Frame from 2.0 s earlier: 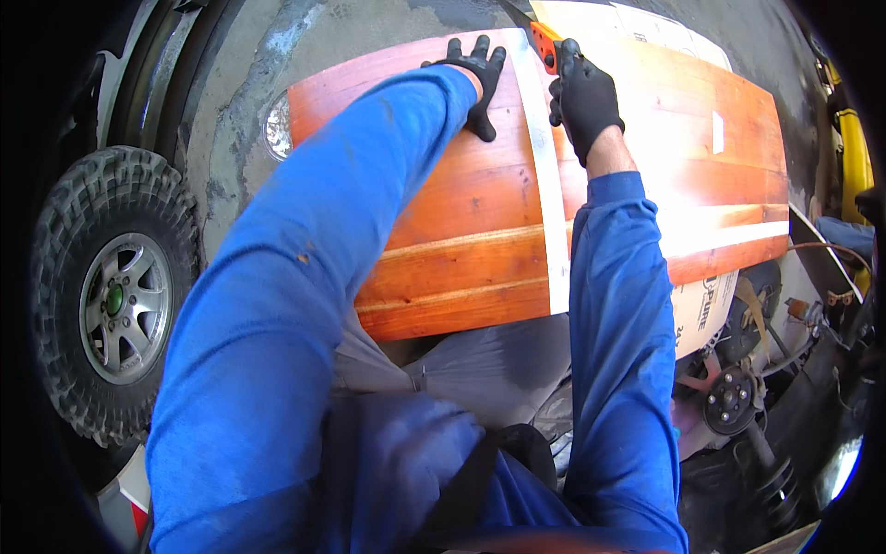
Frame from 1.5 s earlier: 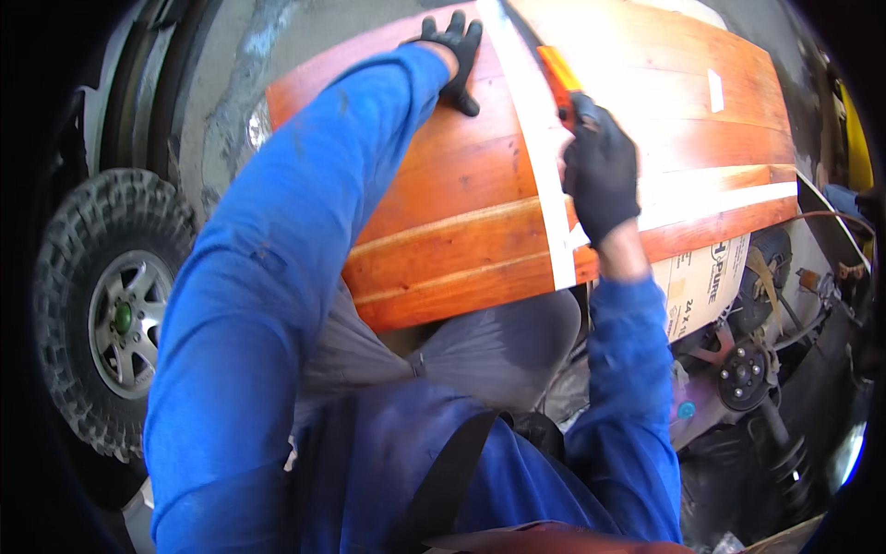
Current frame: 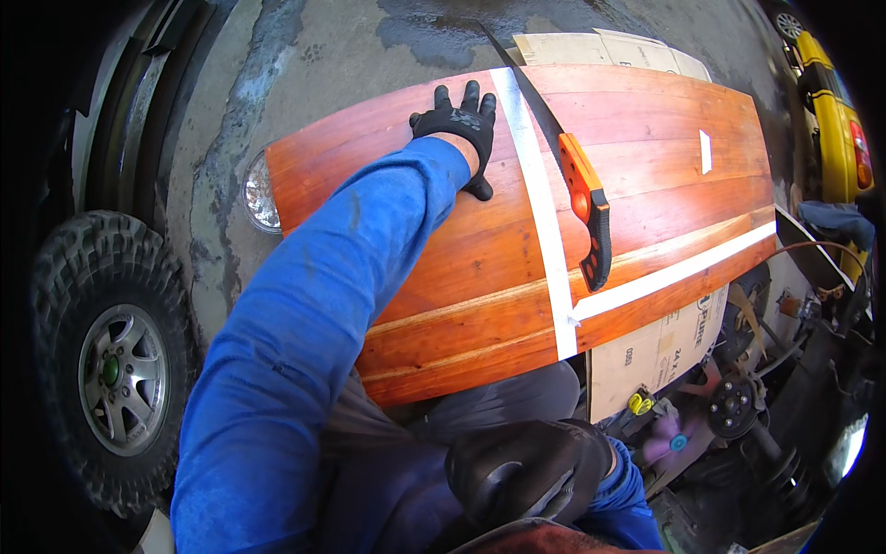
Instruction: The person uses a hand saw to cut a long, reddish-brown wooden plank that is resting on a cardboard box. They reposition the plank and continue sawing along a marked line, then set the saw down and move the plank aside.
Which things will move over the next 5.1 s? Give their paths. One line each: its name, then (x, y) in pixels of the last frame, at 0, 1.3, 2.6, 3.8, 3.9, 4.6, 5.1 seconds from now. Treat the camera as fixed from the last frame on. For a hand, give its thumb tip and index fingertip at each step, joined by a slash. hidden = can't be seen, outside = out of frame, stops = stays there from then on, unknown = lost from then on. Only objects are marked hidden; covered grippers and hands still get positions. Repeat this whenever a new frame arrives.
reddish-brown wooden plank with white tape: (568, 211) (561, 204) (558, 180) (534, 190) (528, 194) (507, 199) (501, 206)
hand saw with orange and black handle: (568, 145) (562, 141) (690, 332) (673, 330) stops
left hand: (483, 195)/(488, 99) (474, 192)/(483, 95) (455, 167)/(440, 90) (328, 184)/(258, 187) (328, 183)/(259, 188) (290, 165)/(241, 164) (288, 169)/(240, 172)
right hand: (526, 540)/(499, 537) (597, 210)/(607, 164) (651, 356)/(668, 350) (586, 304)/(596, 274) (585, 301)/(597, 272) (550, 304)/(561, 274) (546, 310)/(550, 279)

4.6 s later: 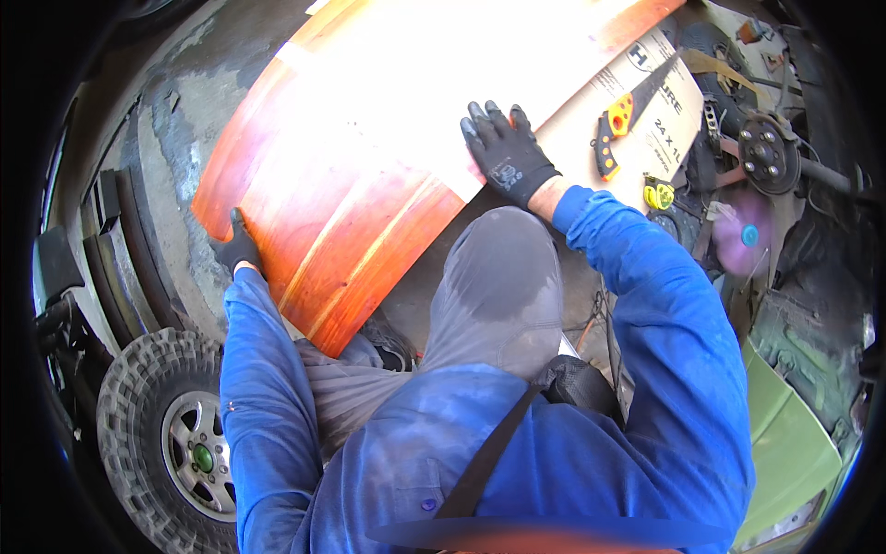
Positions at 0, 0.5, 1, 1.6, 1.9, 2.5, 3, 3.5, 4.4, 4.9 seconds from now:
left hand: (237, 208)/(210, 236) (237, 212)/(211, 241) (226, 215)/(207, 236) (227, 202)/(203, 215) (227, 183)/(192, 178) (371, 354)/(344, 293) (269, 438)/(217, 348) (319, 406)/(272, 307) outside (612, 164)/(538, 68)
right hand: (484, 154)/(470, 122) (481, 159)/(459, 131) (470, 170)/(440, 150) (535, 179)/(524, 135) (557, 178)/(555, 136) (603, 292)/(619, 252) (652, 407)/(651, 378) (733, 400)/(725, 386) (546, 540)/(533, 532) (651, 553)/(662, 547)

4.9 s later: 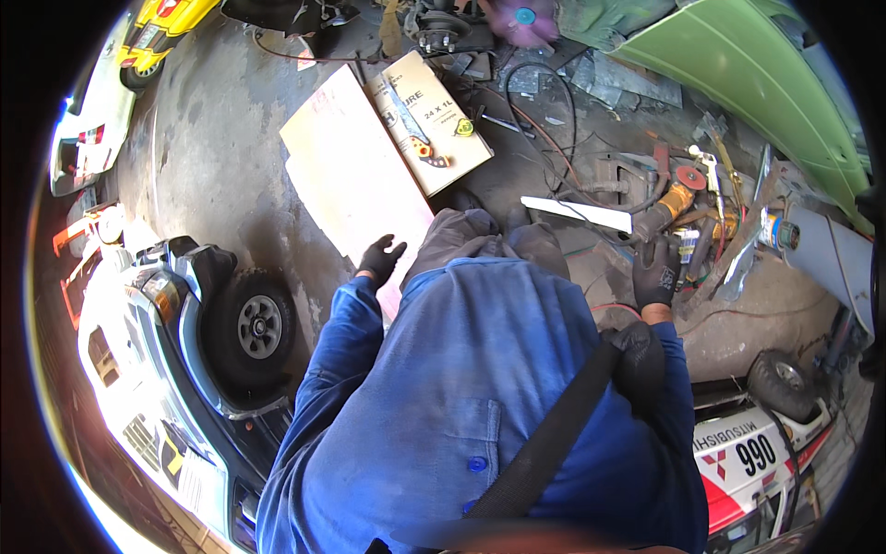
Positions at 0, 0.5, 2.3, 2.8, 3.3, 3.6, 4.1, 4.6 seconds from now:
hand saw with orange and black handle: (411, 130) (411, 130) (497, 182) (645, 228) (660, 273) (667, 285) (670, 266) (692, 264)
left hand: (405, 245)/(390, 237) (434, 223)/(421, 223) (441, 225)/(433, 223) (568, 266)/(569, 249) (576, 326)/(569, 303) (577, 343)/(569, 325) (573, 322)/(566, 307) (617, 307)/(609, 287)
right hand: (640, 249)/(657, 237) (643, 248)/(667, 220) (604, 331)/(615, 320) (663, 345)/(678, 333) (722, 388)/(736, 338) (724, 383)/(737, 325) (730, 336)/(738, 286) (699, 277)/(701, 263)

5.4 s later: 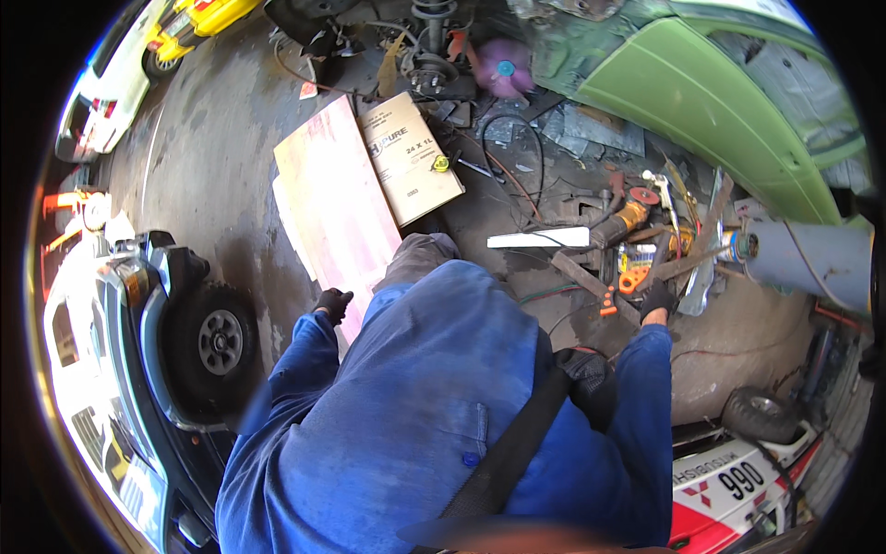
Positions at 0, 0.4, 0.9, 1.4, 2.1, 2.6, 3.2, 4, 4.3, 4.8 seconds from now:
left hand: (354, 292)/(348, 300) (372, 253)/(367, 256) (346, 226)/(345, 233) (361, 277)/(365, 285) (386, 241)/(387, 252) (367, 224)/(353, 239) (365, 219)/(345, 241) (364, 234)/(348, 251) (364, 237)/(348, 252) (362, 228)/(345, 246)
right hand: (659, 274)/(650, 280) (669, 264)/(676, 267) (544, 148)/(550, 134) (447, 78)/(446, 71) (410, 73)/(406, 69) (379, 63)/(380, 58) (407, 28)/(415, 21) (409, 31)/(408, 24) (416, 32)/(418, 28) (407, 31)/(410, 22)

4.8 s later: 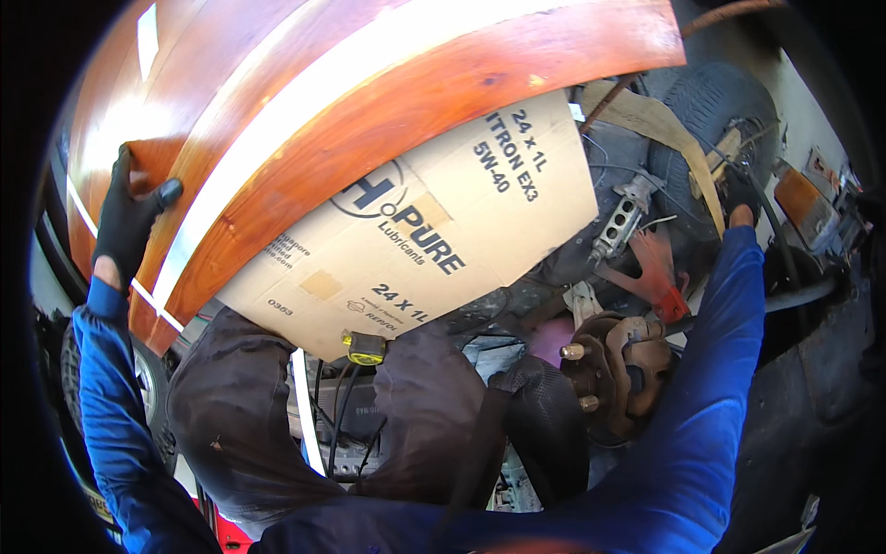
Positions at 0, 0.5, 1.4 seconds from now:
left hand: (170, 180)/(131, 148) (199, 162)/(141, 130) (206, 432)/(196, 411)
right hand: (728, 168)/(739, 176) (729, 172)/(734, 183) outside

